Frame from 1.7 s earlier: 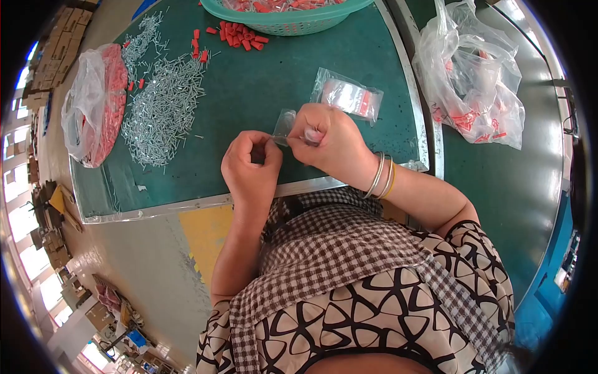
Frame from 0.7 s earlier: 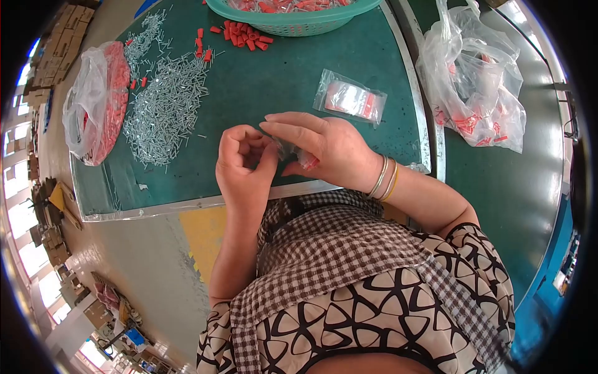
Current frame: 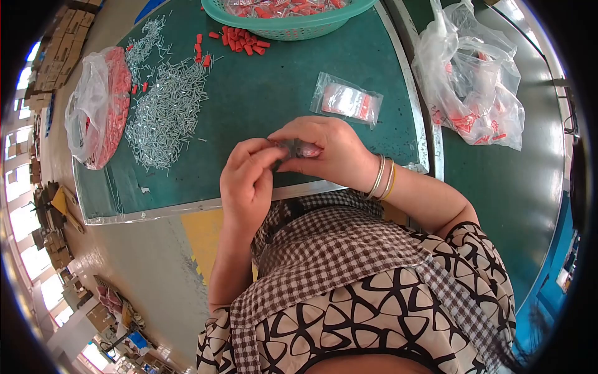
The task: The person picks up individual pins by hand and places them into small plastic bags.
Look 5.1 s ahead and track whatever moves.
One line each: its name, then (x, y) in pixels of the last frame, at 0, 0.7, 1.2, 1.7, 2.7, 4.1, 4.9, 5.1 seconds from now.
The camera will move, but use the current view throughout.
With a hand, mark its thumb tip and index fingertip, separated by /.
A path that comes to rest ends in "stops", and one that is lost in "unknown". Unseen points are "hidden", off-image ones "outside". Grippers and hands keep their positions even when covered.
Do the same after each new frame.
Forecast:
small clear zip bag: (289, 149) (281, 156) (282, 157) (282, 154) (281, 154) (285, 143) (292, 157) (296, 134)
bunch of small clear bags with red stripes: (310, 150) (303, 155) (306, 150) (308, 146) (306, 147) (311, 138) (321, 157) (327, 131)
pinch of silver pins: hidden hidden hidden hidden hidden (198, 86) (235, 113) (230, 101)
left hand: (274, 163)/(280, 149) (273, 167)/(279, 155) (274, 169)/(281, 157) (214, 156)/(213, 150) (198, 100)/(196, 100) (198, 87)/(200, 86) (233, 119)/(232, 113) (229, 107)/(230, 102)
right hand: (287, 168)/(276, 139) (286, 176)/(274, 146) (283, 181)/(271, 150) (284, 176)/(273, 148) (284, 174)/(273, 149) (285, 165)/(274, 138) (293, 178)/(281, 143) (294, 159)/(284, 121)

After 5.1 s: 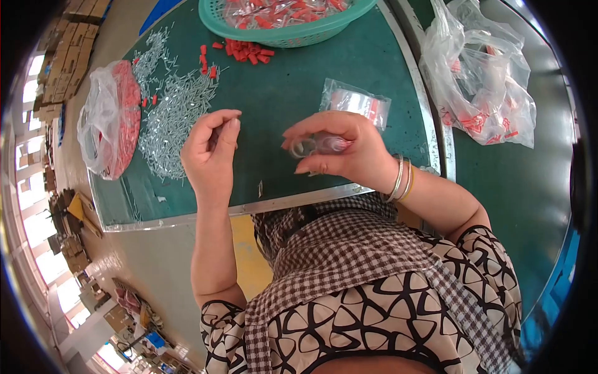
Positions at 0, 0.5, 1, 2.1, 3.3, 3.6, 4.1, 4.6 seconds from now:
small clear zip bag: (302, 147) (310, 121) (317, 122) (316, 125) (302, 145) (303, 149) (277, 141) (305, 155)
bunch of small clear bags with red stripes: (333, 143) (343, 120) (348, 122) (349, 124) (326, 140) (324, 143) (329, 124) (326, 145)
pinch of silver pins: (236, 116) (265, 126) (293, 136) hidden (269, 142) hidden hidden hidden
left hand: (236, 122)/(236, 117) (316, 177)/(319, 170) (287, 140)/(284, 136) (339, 171)/(339, 163) (267, 145)/(264, 139) (293, 162)/(297, 152) (265, 150)/(270, 144) (288, 166)/(293, 159)
right hand: (301, 172)/(290, 135) (307, 144)/(295, 112) (315, 148)/(302, 108) (315, 152)/(300, 112) (299, 169)/(285, 142) (299, 169)/(286, 143) (304, 142)/(294, 114) (301, 185)/(287, 143)

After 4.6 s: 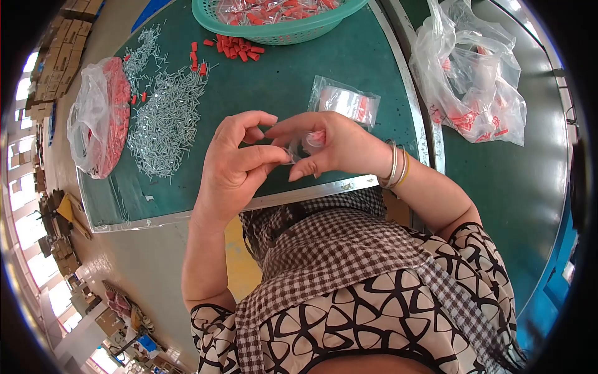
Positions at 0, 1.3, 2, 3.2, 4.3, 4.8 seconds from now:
small clear zip bag: (293, 151) (303, 126) (303, 130) (299, 156) (294, 127) (295, 126)
bunch of small clear bags with red stripes: (315, 140) (324, 125) (322, 129) (321, 138) (324, 122) (324, 121)
left hand: (276, 162)/(282, 155) (269, 110)/(270, 103) (280, 139)/(290, 130) (286, 160)/(288, 155) (247, 55)/(236, 49) (242, 51)/(235, 45)
right hand: (289, 181)/(275, 139) (300, 151)/(290, 121) (294, 149)/(288, 122) (301, 178)/(284, 151) (298, 150)/(288, 123) (298, 147)/(288, 119)

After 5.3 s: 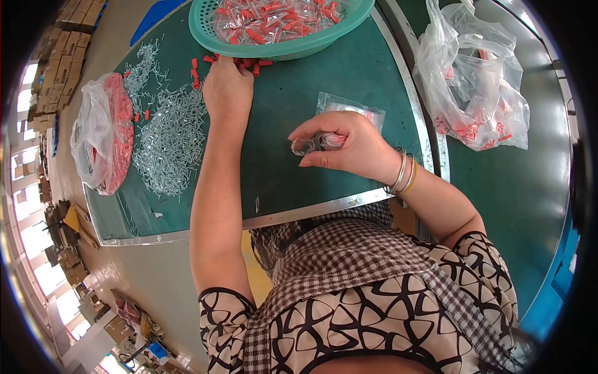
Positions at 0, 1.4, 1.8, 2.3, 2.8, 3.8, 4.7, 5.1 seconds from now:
small clear zip bag: (302, 146) (305, 137) (305, 150) (296, 158) (294, 160) (293, 166) hidden hidden
bunch of small clear bags with red stripes: (332, 141) (335, 135) (331, 143) (332, 147) (326, 154) (325, 156) (336, 132) (332, 139)
small red plastic cap: hidden (274, 109) (303, 152) hidden hidden hidden hidden hidden
left hand: (242, 67)/(233, 60) (267, 114)/(266, 103) (286, 164)/(294, 148) (284, 161)/(286, 158) (286, 164)/(284, 156) (280, 168)/(279, 165) (240, 77)/(234, 65) (294, 144)/(287, 132)
right hand: (305, 165)/(295, 141) (305, 158)/(296, 131) (304, 167)/(291, 138) (305, 163)/(300, 149) (306, 162)/(303, 156) (305, 166)/(303, 157) (323, 119)/(300, 112) (312, 138)/(286, 122)

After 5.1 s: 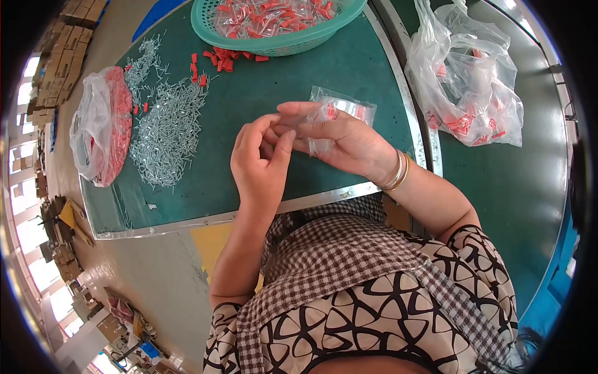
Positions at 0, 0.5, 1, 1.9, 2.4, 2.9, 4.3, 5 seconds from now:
bunch of small clear bags with red stripes: (322, 128) (319, 131) (318, 133) (311, 136) (317, 140) (323, 127) (312, 153) (318, 143)
small clear zip bag: (292, 125) (288, 130) (273, 127) (263, 137) (282, 136) (267, 143) (282, 173) (273, 168)
left hand: (286, 132)/(279, 121) (274, 136)/(270, 133) (250, 139)/(251, 136) (258, 156)/(254, 153) (273, 147)/(271, 147) (244, 158)/(243, 155) (273, 165)/(274, 156) (264, 159)/(265, 154)
right hand: (303, 126)/(279, 111) (301, 131)/(280, 115) (299, 135)/(282, 121) (306, 144)/(277, 132) (296, 138)/(276, 135) (295, 122)/(300, 146) (282, 163)/(289, 171) (288, 158)/(284, 160)

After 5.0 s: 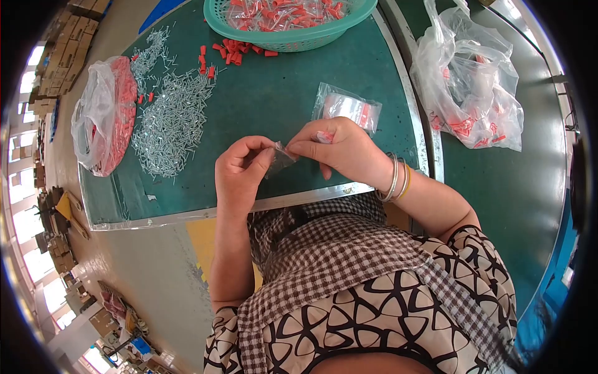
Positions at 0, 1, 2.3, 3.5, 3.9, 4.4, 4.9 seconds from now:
bunch of small clear bags with red stripes: (325, 137) (316, 154) (313, 162) (311, 163) (313, 159) (318, 147) (318, 145)
small clear zip bag: (279, 159) (286, 131) (279, 148) (291, 165) (294, 162) (292, 152) (292, 149)
left hand: (270, 150)/(271, 145) (287, 154)/(283, 148) (267, 151)/(269, 151) (284, 178)/(288, 169) (281, 179)/(286, 166) (204, 121)/(198, 114) (198, 110)/(196, 106)
right hand: (295, 149)/(291, 151) (301, 156)/(305, 151) (301, 171)/(281, 136) (293, 190)/(280, 161) (291, 184)/(284, 159) (292, 170)/(284, 147) (293, 168)/(286, 145)

